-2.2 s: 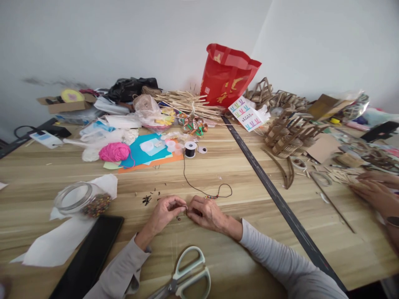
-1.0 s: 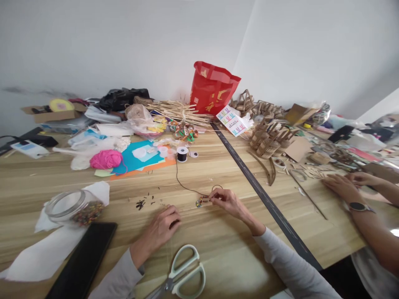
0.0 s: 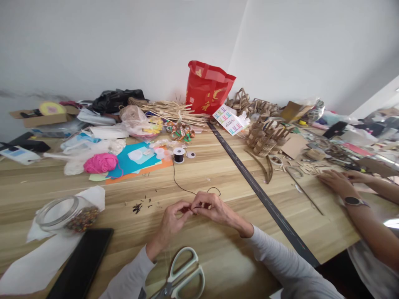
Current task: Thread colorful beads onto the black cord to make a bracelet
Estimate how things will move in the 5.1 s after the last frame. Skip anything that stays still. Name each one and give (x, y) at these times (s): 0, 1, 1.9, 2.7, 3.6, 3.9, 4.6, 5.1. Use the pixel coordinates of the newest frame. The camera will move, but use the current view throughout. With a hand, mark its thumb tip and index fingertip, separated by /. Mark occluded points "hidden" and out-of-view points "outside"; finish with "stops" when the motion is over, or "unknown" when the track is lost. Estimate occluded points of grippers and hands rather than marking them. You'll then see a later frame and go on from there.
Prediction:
black cord with colorful beads: (198, 208) (189, 211) (190, 202) (187, 204) (190, 212) (212, 218) (199, 219) (195, 223)
left hand: (194, 211)/(195, 212) (180, 201)/(179, 205) (172, 195)/(171, 198) (184, 193)/(184, 198) (214, 222)/(215, 227) (212, 222)/(215, 221) (194, 216)/(198, 219) (189, 218)/(190, 225)
right hand: (193, 210)/(192, 212) (210, 193)/(209, 195) (209, 190)/(209, 193) (194, 197)/(191, 199) (206, 218)/(206, 221) unknown

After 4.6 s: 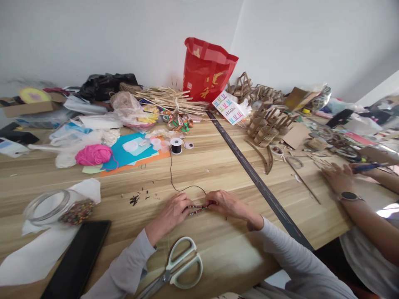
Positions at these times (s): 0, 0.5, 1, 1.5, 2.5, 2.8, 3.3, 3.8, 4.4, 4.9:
left hand: (192, 207)/(196, 210) (187, 209)/(188, 216) (184, 213)/(189, 214) (184, 215)/(188, 217) (188, 219)/(192, 222) (182, 204)/(188, 205) stops
right hand: (210, 207)/(208, 208) (205, 201)/(202, 204) (202, 199)/(202, 203) (201, 199)/(202, 202) unknown

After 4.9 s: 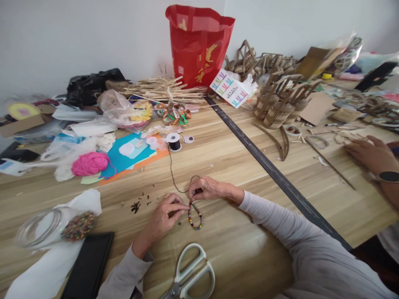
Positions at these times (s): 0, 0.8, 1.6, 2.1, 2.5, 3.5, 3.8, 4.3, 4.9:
left hand: (184, 210)/(191, 210) (184, 211)/(192, 211) (184, 213)/(192, 214) (188, 214)/(193, 216) (189, 214)/(194, 218) (190, 219)/(193, 223) (191, 222)/(195, 224) (193, 224)/(196, 227) (195, 227)/(196, 231)

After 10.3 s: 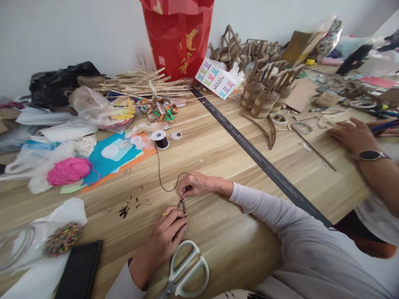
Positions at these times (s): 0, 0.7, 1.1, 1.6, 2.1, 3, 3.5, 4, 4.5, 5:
black cord with colorful beads: (183, 208) (183, 209) (183, 209) (182, 211) (183, 213) (183, 214) (183, 216) (179, 216) (178, 217) (178, 219)
left hand: (184, 224)/(192, 221) (182, 225)/(189, 220) (182, 224)/(190, 220) (181, 220)/(189, 213) (180, 216)/(188, 211) (180, 213)/(186, 207) (180, 212)/(187, 206) (159, 205)/(163, 201) (166, 204)/(171, 202) (181, 200)/(184, 200)

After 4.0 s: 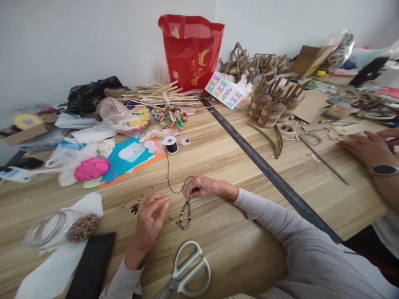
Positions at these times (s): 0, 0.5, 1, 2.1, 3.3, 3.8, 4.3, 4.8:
black cord with colorful beads: (185, 216) (184, 217) (184, 219) (182, 222) stops
left hand: (168, 204)/(172, 200) (174, 203)/(178, 202) (187, 201)/(190, 201) (186, 206)/(188, 209) (172, 212)/(173, 213) (175, 218)/(179, 217) (175, 217)/(176, 222) (168, 214)/(172, 215)
right hand: (190, 199)/(188, 200) (195, 195)/(191, 199) (195, 196)/(184, 197) (181, 205)/(174, 194) (185, 200)/(185, 201) (184, 211)/(183, 213) (179, 214)/(181, 215) (176, 215)/(179, 217)

